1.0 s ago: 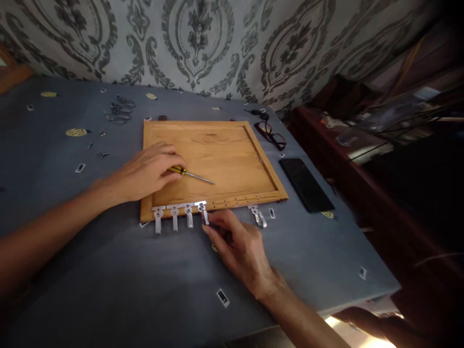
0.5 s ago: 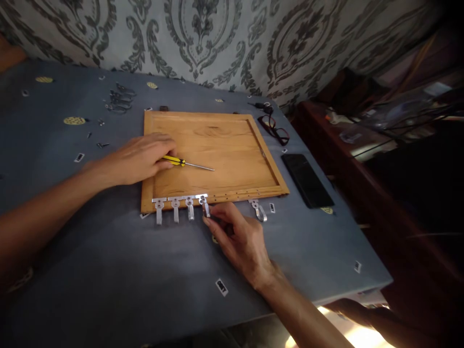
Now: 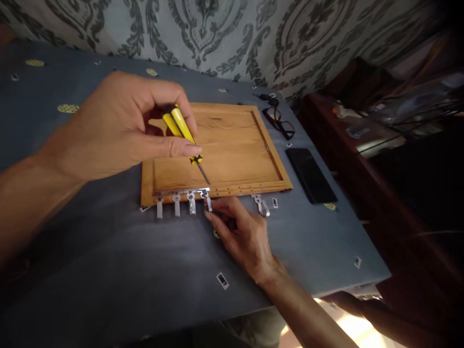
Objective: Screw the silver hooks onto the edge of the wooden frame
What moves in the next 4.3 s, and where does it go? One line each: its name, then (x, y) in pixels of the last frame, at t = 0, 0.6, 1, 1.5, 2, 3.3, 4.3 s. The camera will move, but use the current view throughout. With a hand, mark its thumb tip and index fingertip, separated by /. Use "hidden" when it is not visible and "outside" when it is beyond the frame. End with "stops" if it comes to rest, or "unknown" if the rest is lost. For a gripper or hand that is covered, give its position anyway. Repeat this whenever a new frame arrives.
yellow and black screwdriver: (188, 144) (197, 152) (199, 155) (201, 156) (201, 157) hidden (227, 165)
left hand: (208, 136)/(191, 134) (216, 143)/(201, 144) (217, 146)/(200, 145) (220, 151)/(206, 150) (219, 149)/(204, 148) unknown

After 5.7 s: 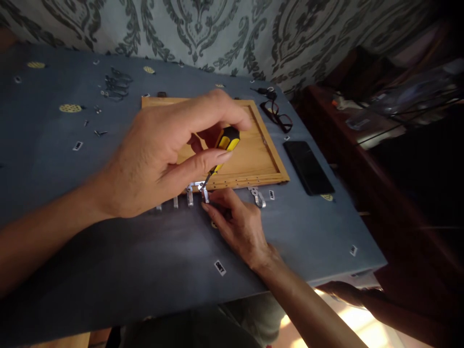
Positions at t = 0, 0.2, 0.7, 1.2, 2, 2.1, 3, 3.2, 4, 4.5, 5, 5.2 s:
yellow and black screwdriver: (220, 158) (221, 156) (223, 158) (226, 161) (225, 156) (225, 155) (223, 157) (226, 151) (224, 160) (223, 162) (224, 164) (227, 155)
left hand: (229, 152)/(248, 132) (241, 159)/(245, 137) (233, 147)/(242, 129) (244, 144)/(249, 134) (250, 156)/(247, 148) (253, 159)/(246, 148) (241, 149)/(247, 138) (253, 154)/(245, 147) (245, 146)/(247, 138) (242, 153)/(247, 150) (230, 154)/(248, 155) (243, 157)/(253, 155)

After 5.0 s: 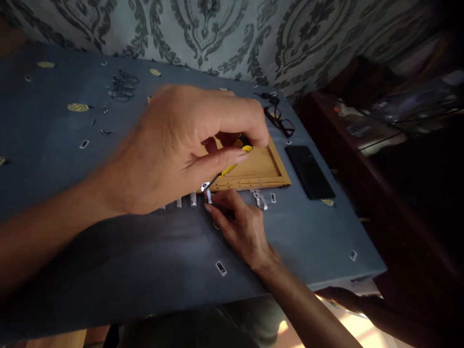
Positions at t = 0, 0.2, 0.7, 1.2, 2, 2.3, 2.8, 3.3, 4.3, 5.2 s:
yellow and black screwdriver: (231, 165) (235, 156) (234, 154) (236, 154) (236, 154) (235, 153) (235, 153) (234, 157) (225, 165) (223, 167)
left hand: (237, 156)/(256, 157) (251, 159)/(260, 157) (262, 158)/(256, 158) (259, 153)/(252, 148) (250, 152)/(251, 153) (261, 155)/(253, 153) (253, 155)/(250, 151) (254, 158)/(251, 148) (252, 146)/(245, 147) (243, 150)/(242, 149)

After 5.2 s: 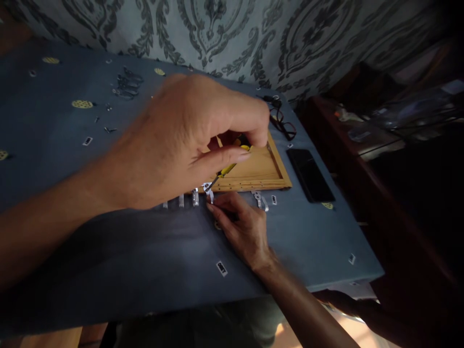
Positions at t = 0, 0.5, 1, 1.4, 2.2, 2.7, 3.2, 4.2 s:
left hand: (251, 150)/(249, 149) (265, 152)/(257, 154) (257, 145)/(254, 146) (258, 153)/(250, 146) (256, 146)/(256, 148) (255, 135)/(251, 135) (253, 138)/(250, 137) (253, 146)/(249, 140)

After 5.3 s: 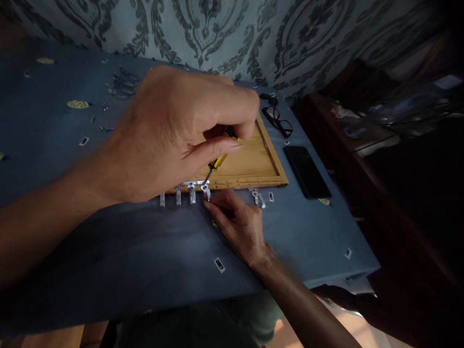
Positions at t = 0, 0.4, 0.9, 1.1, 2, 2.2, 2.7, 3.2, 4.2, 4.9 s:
left hand: (233, 134)/(238, 143) (236, 142)/(237, 144) (239, 139)/(242, 138) (243, 144)/(241, 137) (243, 136)/(242, 138) (248, 144)/(240, 139) (247, 138)/(244, 135) (249, 146)/(247, 139) (240, 142)/(244, 145) (244, 139)/(240, 141)

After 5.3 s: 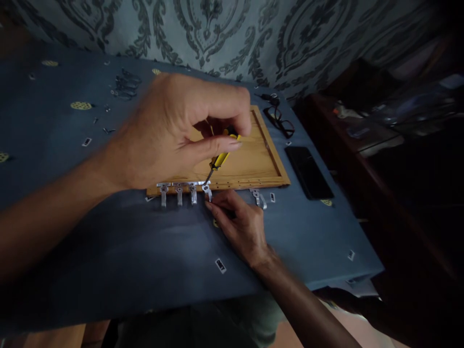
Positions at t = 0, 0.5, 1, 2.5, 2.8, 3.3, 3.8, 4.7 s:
left hand: (247, 142)/(242, 145) (247, 140)/(236, 143) (253, 142)/(243, 143) (247, 145)/(236, 140) (246, 145)/(244, 137) (247, 141)/(240, 138) (255, 148)/(243, 135) (252, 149)/(235, 132)

